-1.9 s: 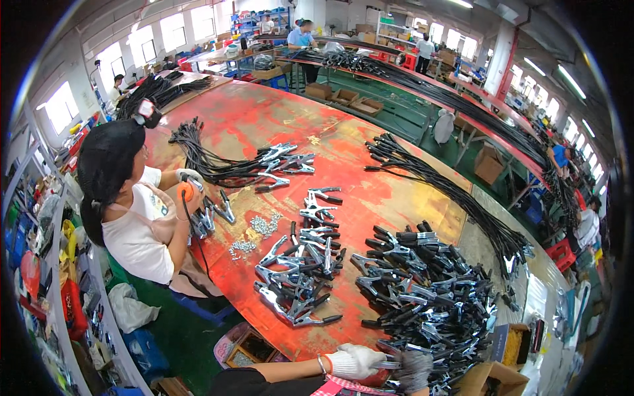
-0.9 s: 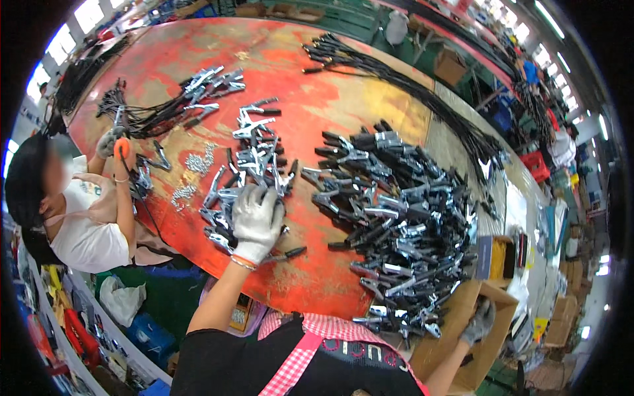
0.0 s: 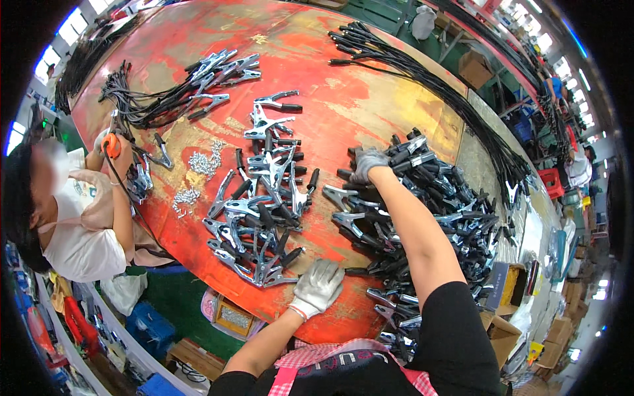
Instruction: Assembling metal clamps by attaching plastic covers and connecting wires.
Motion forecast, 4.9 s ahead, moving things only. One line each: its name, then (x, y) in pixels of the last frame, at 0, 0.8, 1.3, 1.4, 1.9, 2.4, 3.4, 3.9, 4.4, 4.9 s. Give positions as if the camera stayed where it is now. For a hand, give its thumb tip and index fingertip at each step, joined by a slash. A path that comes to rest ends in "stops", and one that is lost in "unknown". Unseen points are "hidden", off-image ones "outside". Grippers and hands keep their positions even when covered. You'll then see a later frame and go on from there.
bunch of metal spring clamps with black grips: (355, 170) (399, 310) (391, 316) (398, 318) (392, 325) (410, 347) (386, 350) (371, 354) (382, 360) (391, 362)
left hand: (340, 286)/(341, 272) (395, 328)/(397, 297) (384, 331)/(380, 317) (391, 336)/(386, 318) (386, 350)/(374, 337) (406, 360)/(399, 346) (385, 355)/(380, 351) (383, 345)/(385, 350) (397, 355)/(397, 355) (398, 355)/(402, 351)
right hand: (346, 180)/(356, 155) (417, 296)/(427, 287) (412, 310)/(412, 307) (418, 313)/(416, 313) (407, 317)/(417, 295) (443, 329)/(441, 320) (416, 337)/(409, 337) (441, 321)/(422, 322) (481, 321)/(466, 320) (453, 334)/(436, 342)

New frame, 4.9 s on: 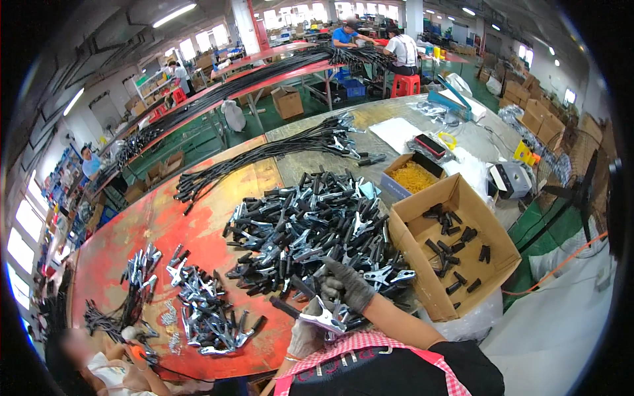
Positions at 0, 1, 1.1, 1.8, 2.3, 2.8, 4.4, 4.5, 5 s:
bunch of metal spring clamps with black grips: (317, 316) (313, 311) (306, 304) (305, 321) (340, 326) (333, 330) hidden hidden hidden
bunch of metal spring clamps with black grips: hidden hidden hidden hidden hidden hidden (242, 267) (245, 266) (281, 300)
left hand: (317, 307)/(329, 304) (314, 310)/(318, 315) (314, 311)/(310, 314) (309, 325)/(304, 336) (337, 336)/(335, 345) (338, 339)/(341, 346) (232, 299)/(239, 297) (228, 296)/(245, 298) (269, 294)/(275, 289)
right hand: (329, 258)/(325, 274) (318, 293)/(314, 296) (319, 291)/(319, 300) (367, 274)/(369, 267) (381, 308)/(380, 303) (352, 340)/(349, 336) (249, 287)/(247, 277) (255, 289)/(253, 278) (301, 300)/(291, 294)

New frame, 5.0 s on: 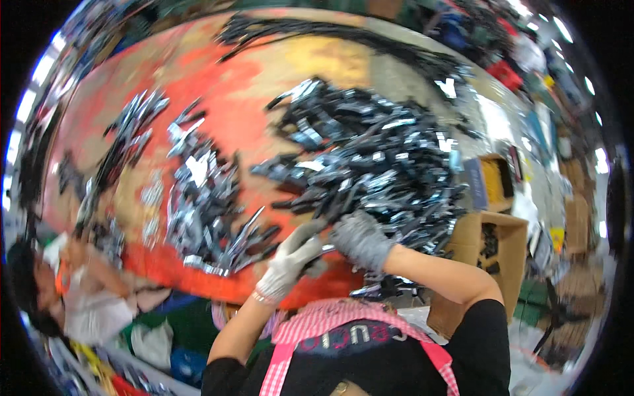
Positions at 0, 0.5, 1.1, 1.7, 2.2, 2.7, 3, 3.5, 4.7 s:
bunch of metal spring clamps with black grips: (320, 246) (275, 268) (231, 273) (292, 270) (316, 281) (324, 252) (254, 261) (201, 230) hidden
left hand: (316, 242)/(319, 229) (273, 280)/(268, 262) (243, 276)/(245, 269) (298, 284)/(304, 270) (327, 303)/(323, 289) (334, 276)/(330, 268) (258, 276)/(253, 252) (218, 236)/(189, 212) (235, 280)/(232, 262)
right hand: (341, 251)/(332, 238) (324, 223)/(324, 218) (313, 182)/(320, 176) (337, 282)/(328, 272) (348, 296)/(343, 286) (353, 281)/(346, 271) (468, 231)/(469, 221) (332, 216)/(330, 200) (317, 222)/(317, 218)

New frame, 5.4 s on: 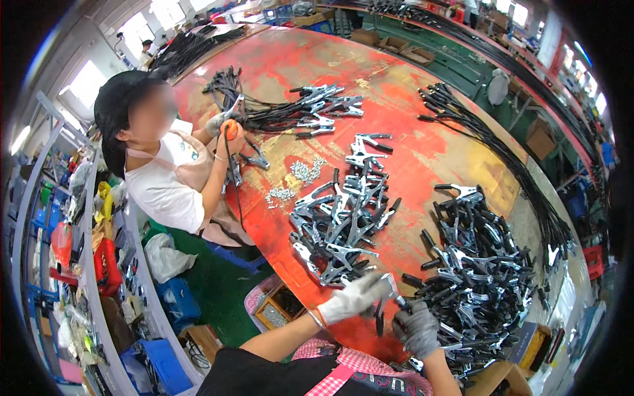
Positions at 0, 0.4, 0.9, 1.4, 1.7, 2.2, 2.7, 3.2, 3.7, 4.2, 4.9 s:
metal spring clamp with black grips: (390, 292) (401, 334) (365, 342) (396, 355) (356, 243) hidden hidden hidden hidden hidden hidden
metal spring clamp with black grips: hidden hidden hidden hidden hidden hidden (417, 255) (420, 316) (362, 282) (351, 227) hidden
metal spring clamp with black grips: hidden hidden hidden hidden hidden hidden hidden hidden hidden (455, 258) (415, 320)
left hand: (386, 289)/(388, 281) (397, 349)/(401, 338) (373, 343)/(368, 345) (394, 365)/(388, 363) (363, 257)/(361, 253) (367, 259)/(369, 251) (375, 313)/(372, 298) (416, 329)/(416, 313) (351, 301)/(355, 297) (348, 241)/(350, 231) (417, 329)/(406, 336)
right hand: (394, 321)/(401, 316) (401, 353)/(411, 339) (374, 348)/(377, 340) (392, 374)/(398, 368) outside (439, 283)/(446, 272) (423, 255)/(429, 246) (416, 347)/(422, 332) (476, 346)/(477, 342) (452, 283)/(455, 275) (409, 342)/(414, 326)

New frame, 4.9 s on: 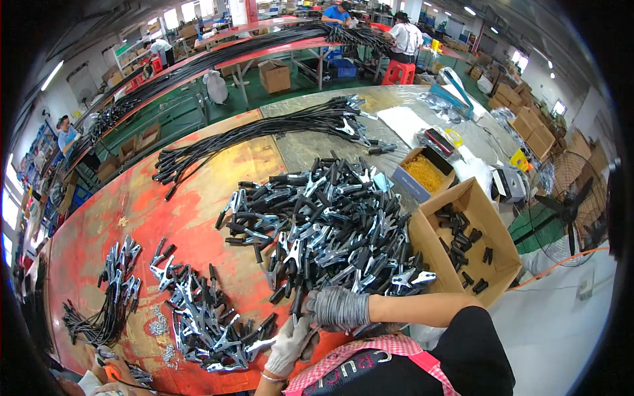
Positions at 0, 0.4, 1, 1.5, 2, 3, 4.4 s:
metal spring clamp with black grips: (299, 315) (309, 348) hidden hidden hidden hidden hidden
metal spring clamp with black grips: hidden hidden hidden (270, 308) (322, 317) (280, 325) (200, 317)
left hand: (305, 319)/(312, 328) (306, 358)/(305, 355) (248, 324)/(238, 318) (268, 355)/(269, 348) (324, 313)/(329, 318) (285, 328)/(283, 327) (223, 328)/(203, 326)
right hand: (323, 324)/(308, 315) (392, 290)/(393, 287) (293, 267)/(291, 255) (269, 304)/(266, 281) (334, 285)/(337, 289) (336, 285)/(338, 278) (340, 330)/(338, 324)

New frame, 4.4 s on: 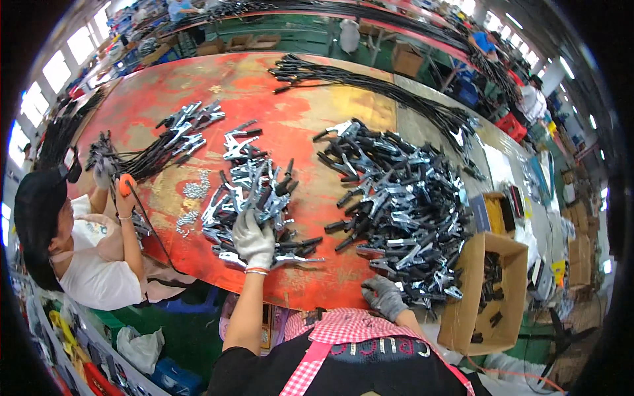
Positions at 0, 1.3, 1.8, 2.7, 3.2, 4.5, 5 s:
metal spring clamp with black grips: hidden (347, 148) (328, 165) (371, 277) (379, 284) (383, 281) (305, 259)
left hand: (266, 224)/(249, 210) (311, 259)/(303, 252) (321, 253)/(315, 247) (372, 272)/(382, 276) (381, 286)/(379, 282) (381, 293)/(373, 280) (304, 247)/(310, 245)
right hand: (364, 291)/(365, 286) (340, 163)/(350, 147) (327, 167)/(331, 168) (385, 239)/(376, 235) (402, 249)/(401, 242) (407, 292)/(402, 284) (487, 242)/(485, 234)

